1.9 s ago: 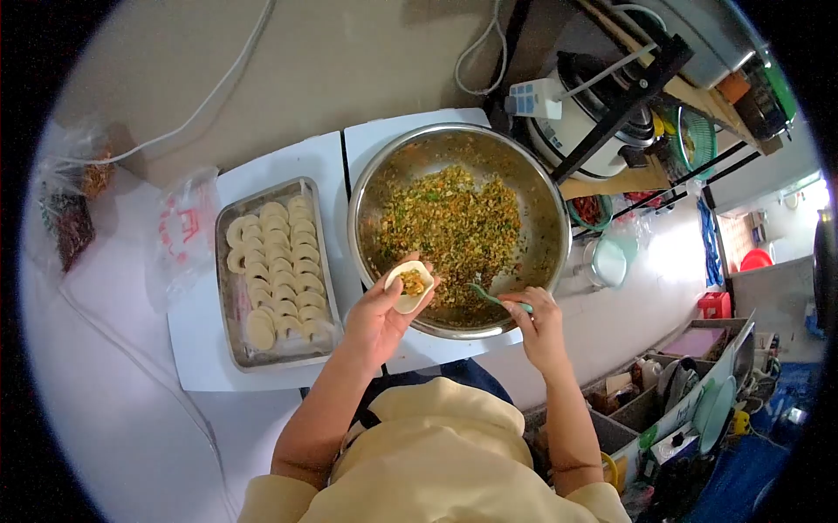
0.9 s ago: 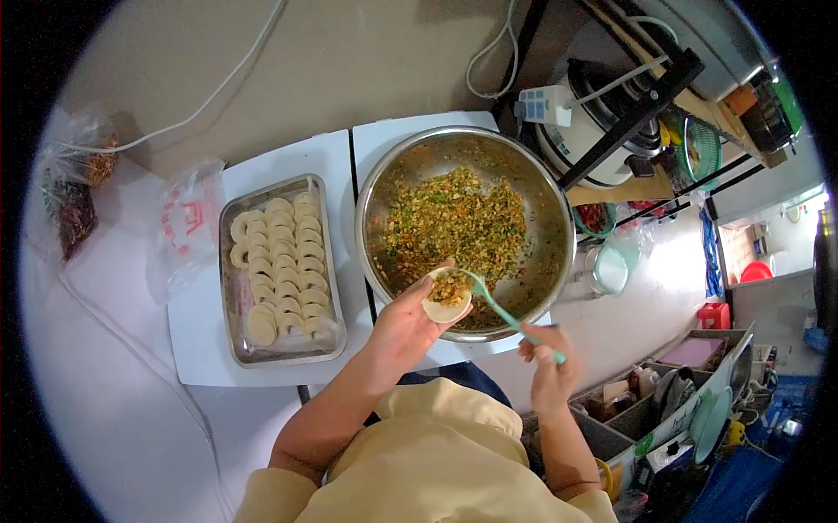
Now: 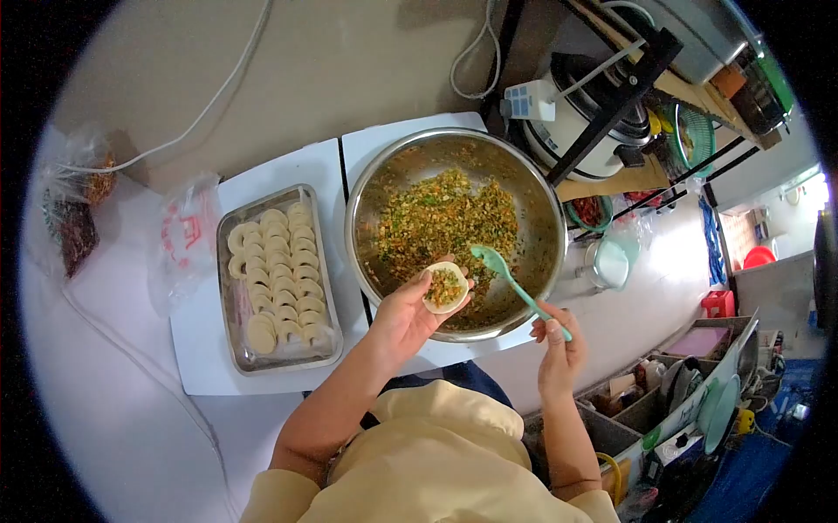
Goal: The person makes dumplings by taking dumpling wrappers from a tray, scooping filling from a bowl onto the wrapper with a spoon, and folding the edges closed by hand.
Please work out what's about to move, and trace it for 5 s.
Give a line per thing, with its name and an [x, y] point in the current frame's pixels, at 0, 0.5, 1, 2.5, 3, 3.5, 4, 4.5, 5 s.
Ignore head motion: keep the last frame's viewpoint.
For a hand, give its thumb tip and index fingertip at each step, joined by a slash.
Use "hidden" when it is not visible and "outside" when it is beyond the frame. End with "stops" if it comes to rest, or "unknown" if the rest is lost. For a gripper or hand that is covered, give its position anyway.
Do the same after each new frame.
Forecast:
mint green plastic spoon: [520, 292] [528, 294] [511, 308] [528, 297] [493, 317] [497, 326] stops
round dumpling wrapper with filling: [444, 288] [453, 295] [450, 297] [452, 301] [454, 304] [460, 314] [467, 314] [475, 323] [486, 319]
left hand: [427, 271]/[452, 262] [436, 274]/[464, 266] [435, 276]/[460, 272] [430, 276]/[464, 274] [442, 282]/[468, 275] [450, 295]/[473, 284] [463, 309]/[483, 290] [475, 347]/[490, 300] [489, 339]/[501, 293]
right hand: [553, 321]/[541, 307] [579, 312]/[565, 306] [540, 330]/[540, 317] [578, 304]/[561, 302] [495, 337]/[495, 312] [484, 332]/[487, 309] [478, 334]/[482, 324] [480, 347]/[478, 323] [498, 334]/[507, 312]

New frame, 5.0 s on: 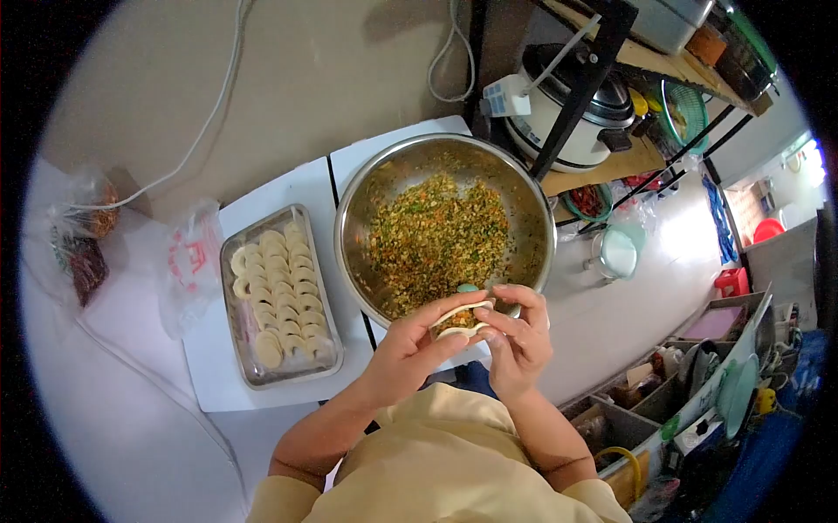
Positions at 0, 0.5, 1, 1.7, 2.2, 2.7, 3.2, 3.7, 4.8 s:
round dumpling wrapper with filling: [461, 320] [463, 319] [468, 308] [482, 312] [474, 321] [460, 325] [448, 320] [435, 322] [443, 314]
left hand: [464, 339]/[476, 293] [471, 334]/[475, 296] [457, 312]/[471, 287] [473, 313]/[487, 299] [471, 318]/[472, 304] [464, 324]/[464, 312] [449, 317]/[445, 310] [456, 330]/[441, 284] [467, 320]/[461, 271]
right hand: [476, 335]/[481, 312] [477, 318]/[487, 305] [483, 321]/[491, 296] [508, 308]/[503, 295] [496, 311]/[496, 295] [486, 318]/[487, 307] [469, 316]/[469, 309] [460, 314]/[458, 305] [460, 307]/[456, 297]

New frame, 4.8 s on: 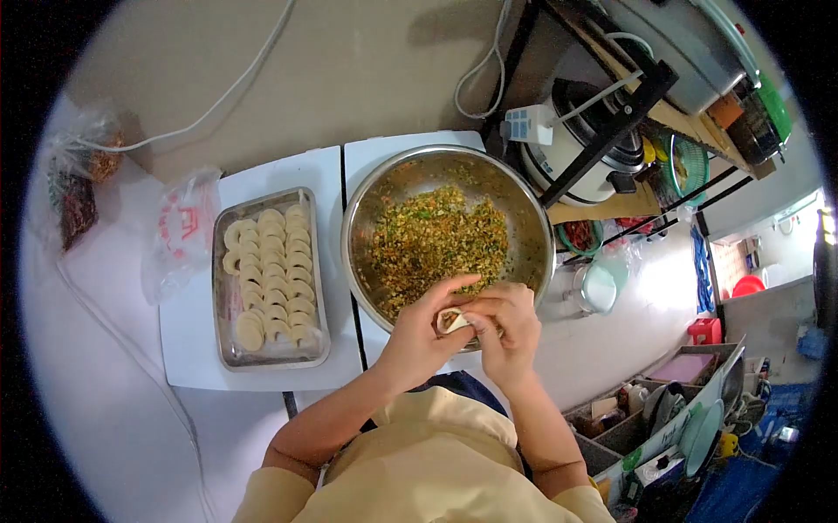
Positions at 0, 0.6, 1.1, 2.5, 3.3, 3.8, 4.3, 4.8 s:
round dumpling wrapper with filling: [452, 320] [464, 322] [464, 322] [473, 334] [458, 343] [452, 336] [445, 324] [441, 320]
left hand: [473, 329]/[474, 282] [473, 339]/[480, 315] [480, 337]/[483, 314] [480, 342]/[486, 331] [467, 338]/[468, 342] [457, 336]/[463, 331] [454, 340]/[462, 324] [451, 335]/[457, 314]
right hand: [470, 316]/[469, 306] [481, 332]/[474, 316] [475, 319]/[478, 306] [480, 327]/[480, 312] [462, 324]/[461, 313] [454, 322]/[450, 302] [454, 309]/[445, 302] [459, 304]/[445, 294]

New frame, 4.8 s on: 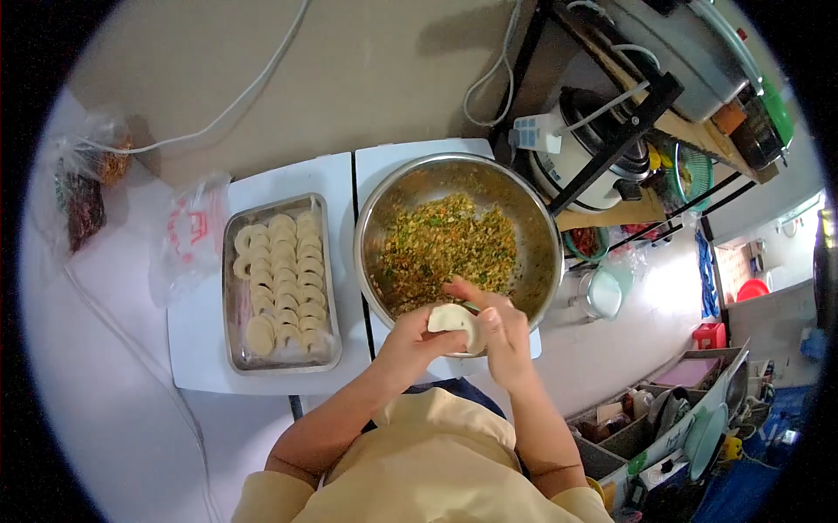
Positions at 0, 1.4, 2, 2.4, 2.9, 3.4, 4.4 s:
round dumpling wrapper with filling: [454, 326] [397, 340] [330, 336] [248, 302] [237, 283] [238, 285] [240, 293]
left hand: [464, 340]/[469, 320] [393, 351]/[396, 337] [335, 352]/[335, 320] [248, 307]/[242, 289] [236, 291]/[229, 289] [239, 291]/[226, 284] [256, 340]/[250, 329]
right hand: [473, 310]/[459, 300] [415, 354]/[424, 363] [337, 345]/[326, 322] [318, 357]/[305, 332] [369, 372]/[363, 351] [369, 373]/[363, 357] [399, 373]/[391, 363]

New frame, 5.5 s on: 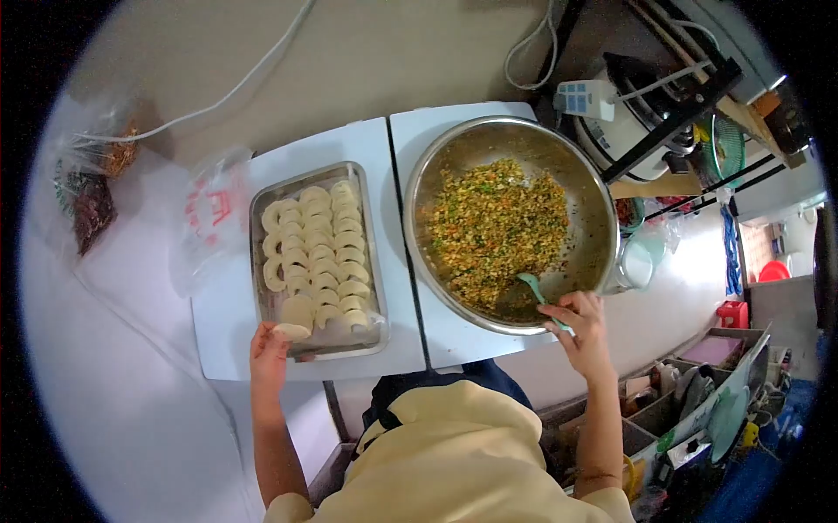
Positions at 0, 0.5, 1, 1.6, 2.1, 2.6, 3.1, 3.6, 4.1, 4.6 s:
mint green plastic spoon: [543, 301] [576, 186] [518, 205] [572, 216] [587, 211] [569, 309] [582, 304] [574, 308] [559, 311] [584, 291]
round dumpling wrapper: [291, 332] [409, 329] [432, 309] [434, 308] [436, 310] [419, 326] [435, 316] [458, 311] [458, 302] [488, 300]
left hand: [284, 328]/[287, 328] [388, 320]/[405, 317] [412, 304]/[427, 299] [413, 303]/[429, 299] [419, 301]/[429, 301] [410, 314]/[419, 311] [429, 306]/[441, 298] [458, 298]/[468, 293] [457, 292]/[467, 282] [483, 288]/[499, 281]
right hand: [549, 329]/[547, 308] [592, 189]/[588, 187] [526, 204]/[518, 204] [589, 226]/[585, 220] [604, 229]/[603, 220] [575, 322]/[574, 313] [597, 315]/[592, 309] [598, 308]/[586, 310] [584, 312]/[572, 310] [620, 294]/[603, 293]

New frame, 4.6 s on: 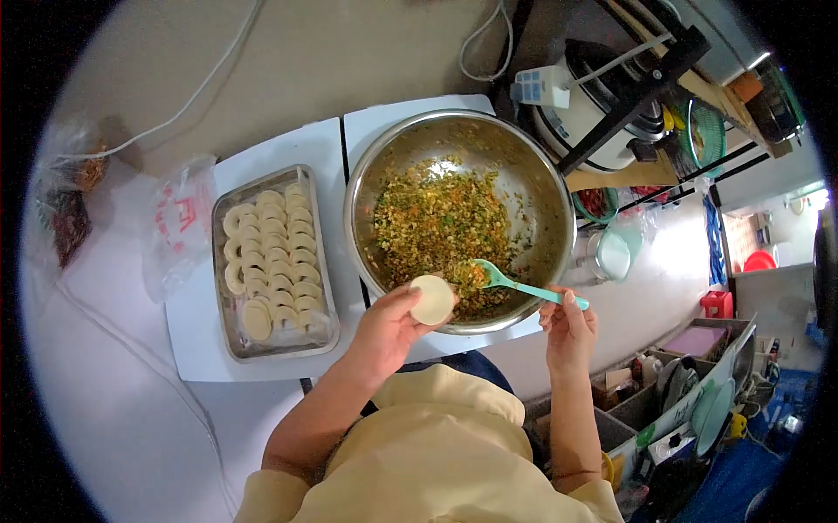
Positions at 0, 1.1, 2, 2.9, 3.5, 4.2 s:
mint green plastic spoon: [526, 289] [518, 301] [495, 290] stops
round dumpling wrapper: [429, 299] [445, 267] [471, 305] [479, 324] [480, 327] [480, 318]
left hand: [417, 288]/[437, 280] [426, 256]/[450, 248] [452, 293]/[481, 275] [483, 355]/[498, 298] [478, 348]/[493, 305] [482, 331]/[489, 277]
right hand: [571, 291]/[552, 291] [530, 348]/[532, 323] [477, 333]/[476, 327] [492, 341]/[498, 321] [486, 345]/[493, 331] [489, 321]/[504, 297]

